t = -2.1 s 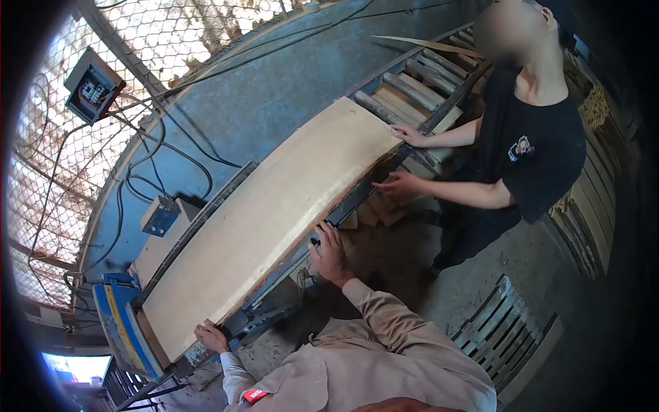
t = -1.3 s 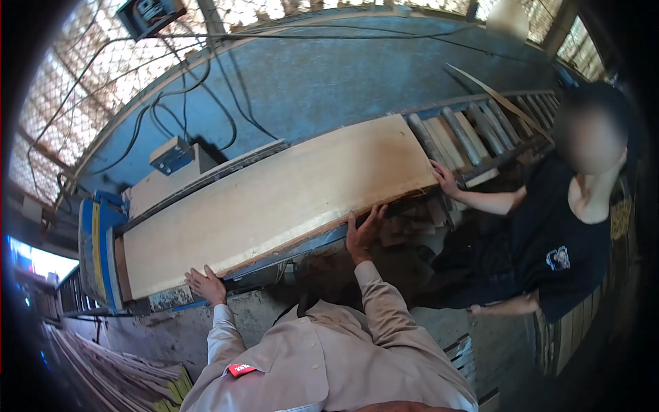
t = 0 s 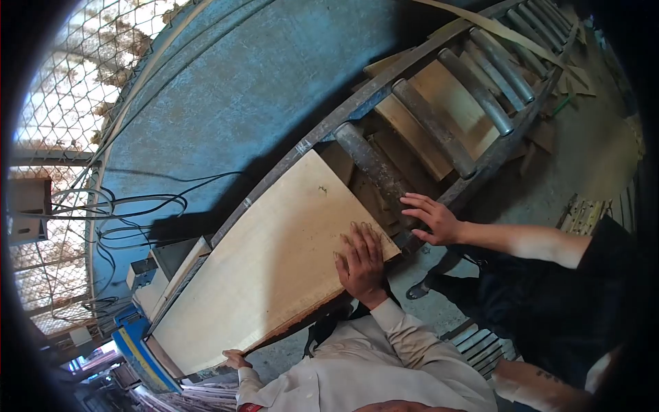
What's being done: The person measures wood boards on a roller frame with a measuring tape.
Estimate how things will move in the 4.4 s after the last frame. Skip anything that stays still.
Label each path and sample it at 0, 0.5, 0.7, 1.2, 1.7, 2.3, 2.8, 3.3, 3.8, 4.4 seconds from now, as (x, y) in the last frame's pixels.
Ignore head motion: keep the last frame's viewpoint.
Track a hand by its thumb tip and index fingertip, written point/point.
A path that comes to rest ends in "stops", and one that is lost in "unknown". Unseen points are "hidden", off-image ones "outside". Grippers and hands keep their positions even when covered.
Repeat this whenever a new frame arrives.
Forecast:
long pale wood board: (263, 270) (261, 265) (222, 315) (205, 381) (207, 373) (210, 371) (214, 372) (209, 375) (204, 371) outside
left hand: (222, 344)/(226, 344) (224, 344)/(228, 345) (236, 345)/(234, 346) (250, 373)/(245, 372) (362, 402)/(368, 400) (345, 397)/(352, 394) (338, 398)/(344, 396) (342, 400)/(348, 397) (345, 395)/(348, 392) (315, 410)/(321, 408)
right hand: (341, 255)/(346, 237) (320, 278)/(320, 261) (273, 325)/(264, 310) (232, 347)/(222, 333) (231, 351)/(222, 339) (232, 348)/(222, 334) (232, 347)/(222, 335) (232, 350)/(222, 337) (233, 347)/(223, 336) (291, 404)/(289, 398)

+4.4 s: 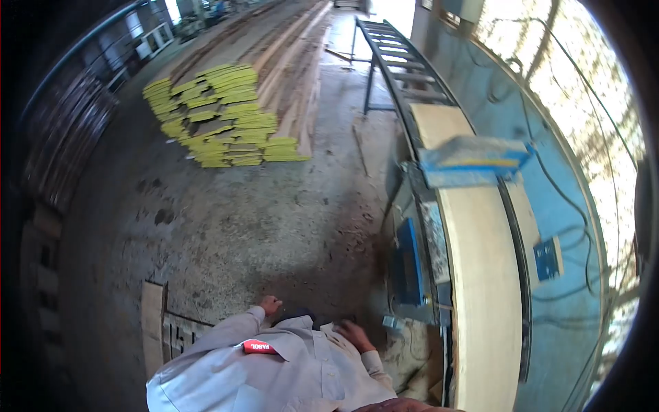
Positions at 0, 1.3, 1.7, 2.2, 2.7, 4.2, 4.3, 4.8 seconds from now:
left hand: (283, 303)/(279, 306) (271, 246)/(267, 247) (299, 215)/(296, 215) (341, 193)/(338, 193) (366, 197)/(365, 196) (336, 183)/(338, 181) (337, 184)/(338, 181) (331, 184)/(333, 184)
right hand: (340, 328)/(343, 323) (341, 229)/(346, 234) (362, 261)/(361, 266) (353, 280)/(348, 285) (336, 278)/(330, 280) (272, 232)/(272, 235) (270, 232)/(271, 235) (267, 236)/(268, 239)

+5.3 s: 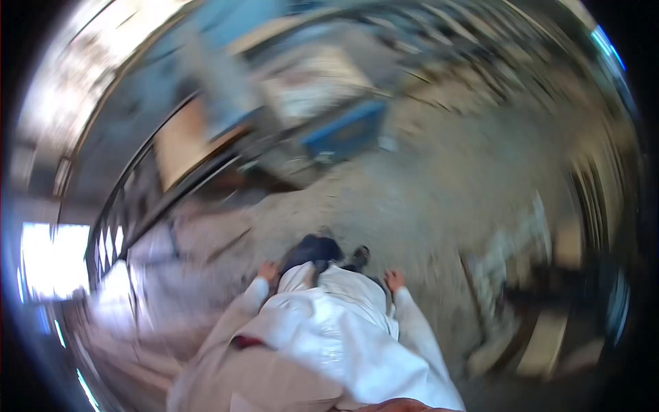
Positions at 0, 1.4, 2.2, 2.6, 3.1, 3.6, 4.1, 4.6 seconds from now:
short wood offcut with yellow end: (185, 142) (175, 143) (288, 136) (372, 109) (457, 67) (479, 45) (532, 69) (550, 100)
left hand: (278, 266)/(277, 262) (161, 175)/(162, 173) (285, 213)/(292, 206) (347, 166)/(348, 156) (443, 85)/(443, 87) (472, 52)/(472, 58) (530, 62)/(528, 67) (546, 95)/(542, 100)
right hand: (383, 271)/(383, 272) (316, 184)/(322, 187) (311, 146)/(311, 140) (405, 126)/(398, 120) (486, 92)/(484, 91) (500, 75)/(497, 74) (538, 94)/(533, 92) (551, 118)/(546, 118)

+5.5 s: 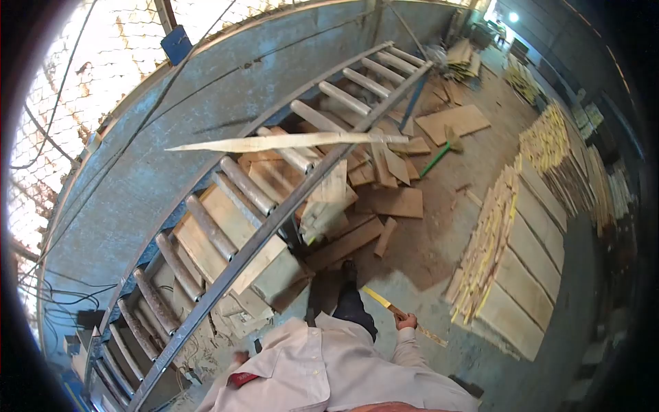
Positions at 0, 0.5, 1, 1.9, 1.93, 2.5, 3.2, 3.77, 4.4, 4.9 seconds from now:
short wood offcut with yellow end: (404, 315) (395, 154) hidden hidden hidden hidden hidden hidden hidden hidden
left hand: (252, 352)/(250, 347) (297, 351)/(293, 351) (340, 365)/(336, 365) (358, 400)/(363, 396) (359, 399)/(364, 395) outside outside outside outside outside
right hand: (399, 310)/(400, 311) (390, 166)/(387, 163) (376, 261)/(373, 257) (280, 341)/(285, 333) (280, 352)/(286, 342) (249, 409)/(248, 399) (223, 411)/(223, 405) outside outside outside

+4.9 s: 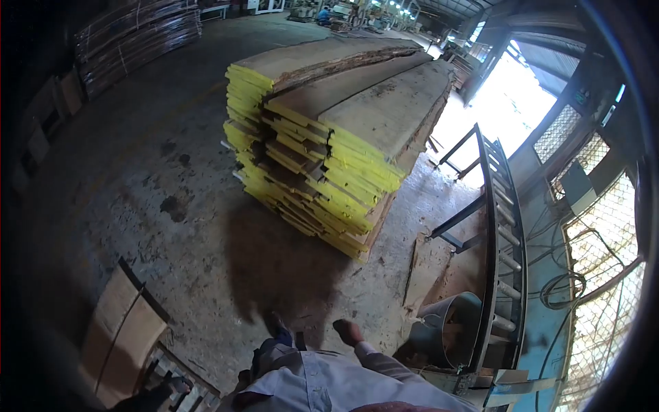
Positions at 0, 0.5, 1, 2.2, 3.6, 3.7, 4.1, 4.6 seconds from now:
long rough plank with yellow end: (396, 103) (396, 103) (396, 103) (396, 103) (396, 103) (396, 103) (388, 118) (387, 121)
left hand: (214, 381)/(215, 382) (228, 287)/(229, 289) (270, 183)/(270, 185) (381, 86)/(379, 84) (330, 114)/(325, 120) (332, 112)/(328, 122) (330, 124)/(325, 122) (335, 117)/(333, 108)
right hand: (338, 322)/(338, 321) (371, 162)/(386, 147) (306, 129)/(307, 110) (389, 126)/(390, 133) (367, 141)/(391, 137) (369, 141)/(391, 136) (371, 137)/(390, 137) (370, 135)/(388, 134)

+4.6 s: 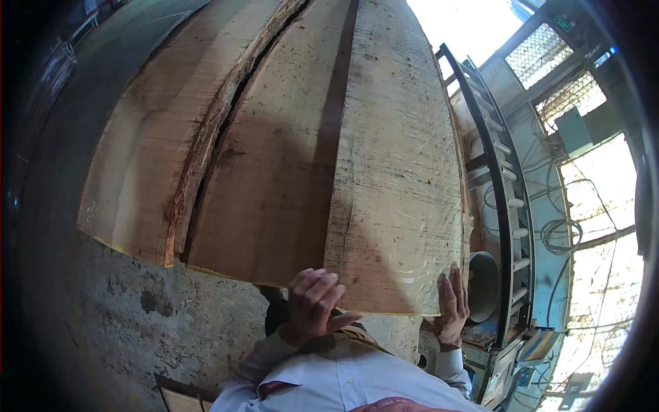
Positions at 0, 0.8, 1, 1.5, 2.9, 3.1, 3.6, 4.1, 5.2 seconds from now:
long rough plank with yellow end: (399, 165) (471, 136) (476, 104) (460, 103) (504, 110) (504, 111) (503, 119) (507, 136) (507, 143)
right hand: (426, 308)/(445, 276) (536, 317)/(569, 298) (549, 326)/(587, 289) (514, 312)/(546, 283) (445, 315)/(464, 300) (437, 318)/(474, 292) (435, 316)/(471, 291) (448, 309)/(452, 297) (453, 313)/(458, 302)

